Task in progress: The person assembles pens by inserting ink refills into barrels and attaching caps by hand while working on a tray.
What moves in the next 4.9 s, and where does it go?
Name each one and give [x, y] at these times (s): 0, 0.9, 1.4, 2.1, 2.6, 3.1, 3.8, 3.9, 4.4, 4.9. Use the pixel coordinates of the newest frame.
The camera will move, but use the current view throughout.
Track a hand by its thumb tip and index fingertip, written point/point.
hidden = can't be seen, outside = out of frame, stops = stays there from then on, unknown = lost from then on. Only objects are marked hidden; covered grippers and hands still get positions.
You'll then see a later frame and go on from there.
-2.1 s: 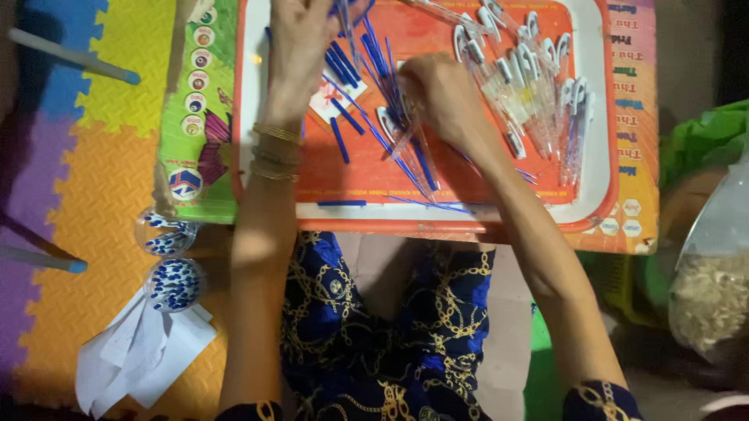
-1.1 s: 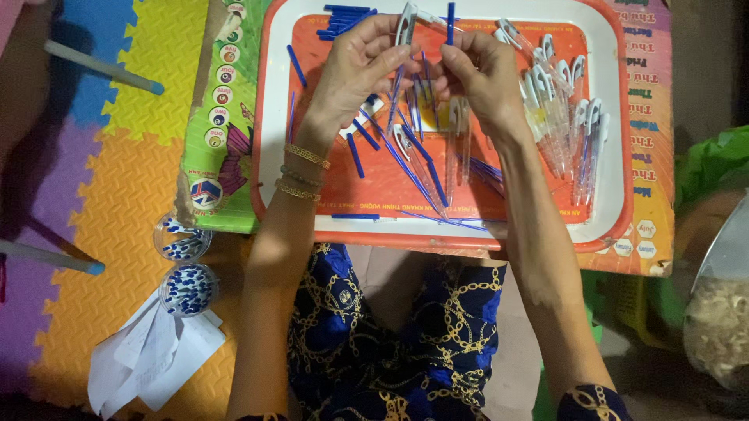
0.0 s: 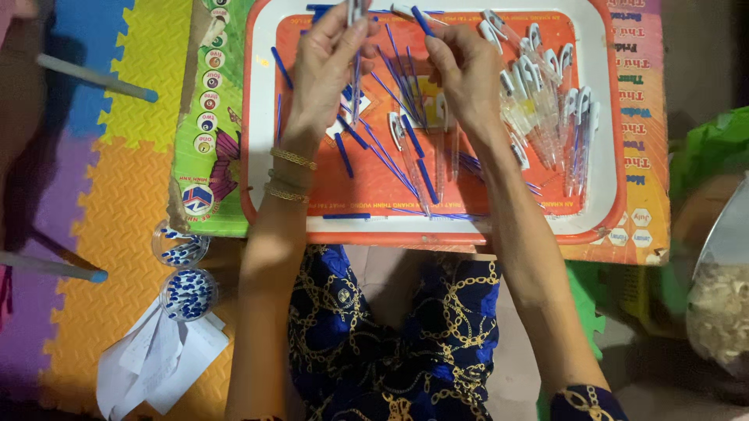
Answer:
clear pen barrel with white clip: [356, 56] [373, 67] [380, 75] [386, 87] [386, 92] [390, 99] [397, 104] [399, 101] [402, 104] [403, 108]
blue plastic tube: [426, 25] [426, 35] [440, 36] [455, 27] [457, 31] [455, 37] [451, 41] [449, 38] [451, 43] [449, 48]
left hand: [365, 27]/[369, 4] [394, 38]/[407, 30] [387, 38]/[400, 13] [400, 55]/[413, 33] [405, 64]/[422, 41] [412, 73]/[430, 53] [417, 76]/[437, 53] [419, 74]/[439, 50] [422, 75]/[440, 52] [426, 85]/[442, 59]
right hand: [431, 38]/[427, 45] [427, 34]/[423, 29] [429, 31]/[424, 28] [459, 12]/[456, 32] [469, 9]/[456, 22] [460, 16]/[450, 33] [460, 14]/[450, 27] [460, 13]/[451, 24] [462, 14]/[454, 35] [458, 14]/[467, 19]

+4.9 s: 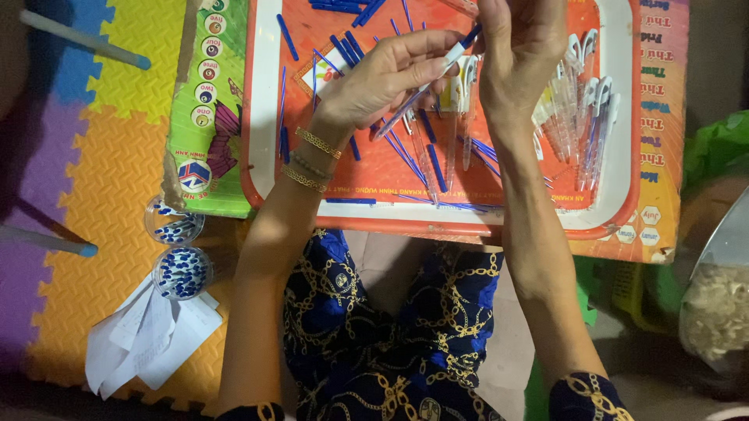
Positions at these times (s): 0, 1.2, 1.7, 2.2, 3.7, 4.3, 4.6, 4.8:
clear pen barrel with white clip: [419, 91] [426, 86] [427, 86] [427, 87] [403, 65] [416, 87] [406, 86] [398, 86]
blue plastic tube: [477, 28] [491, 28] [488, 28] [484, 16] [405, 55] [428, 63] [417, 67] [410, 65]
left hand: [446, 68]/[463, 40] [452, 69]/[474, 39] [450, 67]/[470, 40] [446, 59]/[467, 35] [415, 20]/outside [435, 45]/[444, 32] [427, 37]/[433, 21] [419, 35]/[426, 20]
right hand: outside [514, 0]/outside outside outside/[494, 17] [461, 5]/outside [459, 5]/[450, 20] [448, 16]/[434, 29] [443, 16]/[430, 32]

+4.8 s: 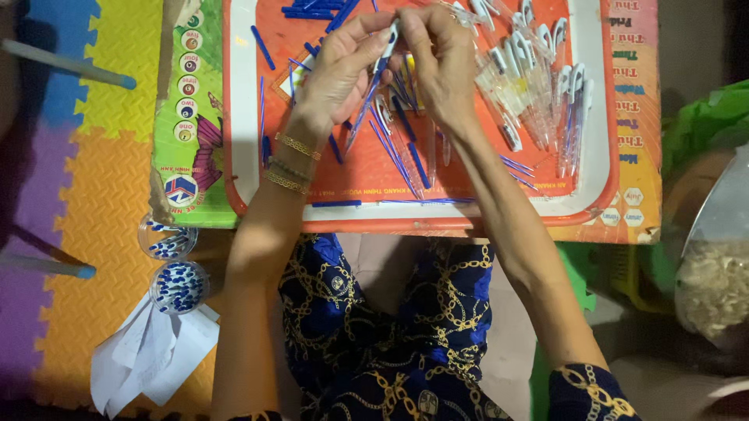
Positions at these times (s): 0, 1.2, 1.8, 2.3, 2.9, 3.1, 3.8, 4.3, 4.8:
clear pen barrel with white clip: [372, 85] [386, 92] [376, 97] [384, 94] [391, 89] [389, 93] [392, 94] [378, 89] [387, 93]
blue plastic tube: [382, 64] [397, 73] [388, 74] [395, 72] [425, 26] [439, 15] [447, 18] [391, 66] [400, 71]
left hand: [389, 34]/[395, 19] [405, 54]/[414, 38] [399, 42]/[408, 29] [400, 48]/[411, 36] [405, 57]/[415, 38] [405, 60]/[417, 44] [410, 66]/[425, 41] [397, 55]/[407, 31] [399, 60]/[414, 39]
right hand: [407, 14]/[397, 30] [412, 7]/[420, 24] [402, 16]/[416, 45] [409, 10]/[411, 33] outside/[436, 25] outside/[441, 19] outside/[460, 6] [420, 17]/[415, 39] [418, 14]/[414, 32]

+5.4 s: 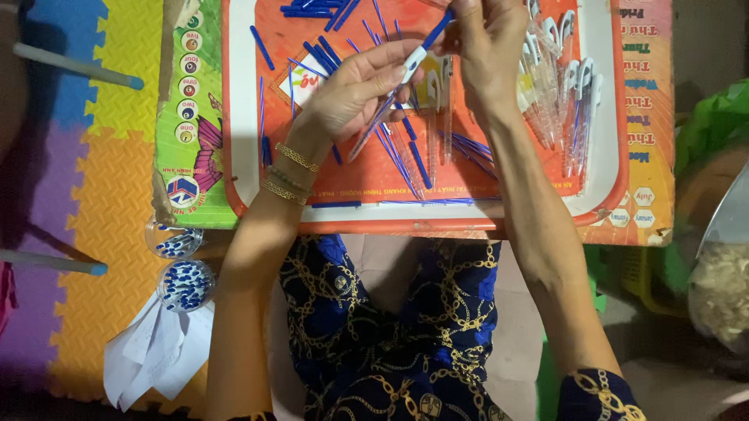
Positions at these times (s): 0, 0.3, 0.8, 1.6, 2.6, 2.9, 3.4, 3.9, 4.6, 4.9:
clear pen barrel with white clip: [387, 103] [386, 107] [384, 107] [383, 106] [383, 92] [376, 86] [385, 96] [397, 105] [384, 99] [382, 94]
blue plastic tube: [439, 27] [444, 25] [454, 18] [439, 28] [416, 44] [385, 66] [392, 76] [400, 81] [393, 77] [390, 75]
left hand: [404, 74]/[420, 44] [404, 79]/[421, 43] [401, 80]/[419, 44] [400, 77]/[419, 39] [400, 68]/[415, 35] [393, 51]/[407, 25] [399, 57]/[412, 19] [400, 64]/[412, 44] [395, 58]/[413, 31] [395, 56]/[412, 34]
right hand: outside/[448, 15] outside/[460, 8] outside outside/[448, 15] [420, 6]/[434, 15] [411, 23]/[409, 38] [415, 17]/[410, 24] [409, 20]/[402, 23] [410, 16]/[409, 24] [410, 14]/[405, 24]

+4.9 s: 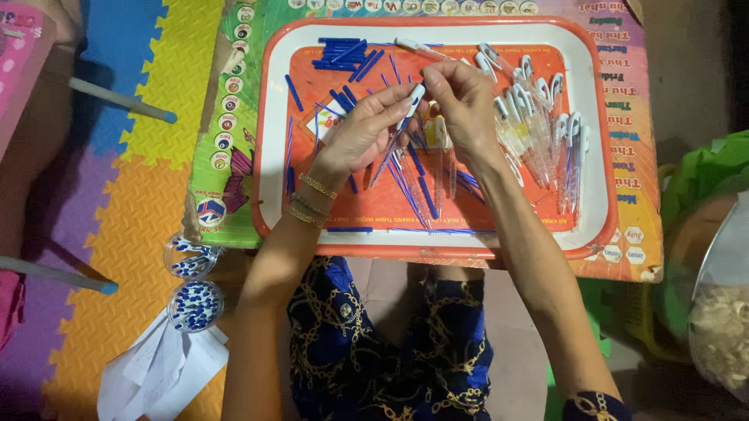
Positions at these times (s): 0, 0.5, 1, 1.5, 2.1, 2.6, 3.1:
clear pen barrel with white clip: [397, 134] [401, 133] [402, 125] [390, 125] [368, 97] [214, 115] [168, 263]
blue plastic tube: [405, 119] [409, 118] [412, 111] [401, 109] [367, 77] hidden hidden
left hand: [410, 104]/[424, 87] [408, 101]/[423, 83] [413, 106]/[427, 91] [408, 102]/[418, 88] [369, 69]/[380, 58] [158, 80]/[153, 110] [125, 246]/[122, 250]
right hand: [425, 71]/[420, 79] [429, 68]/[422, 65] [438, 64]/[432, 68] [430, 73]/[424, 88] [423, 75]/[415, 80] [416, 79]/[416, 88] [417, 95]/[420, 101]

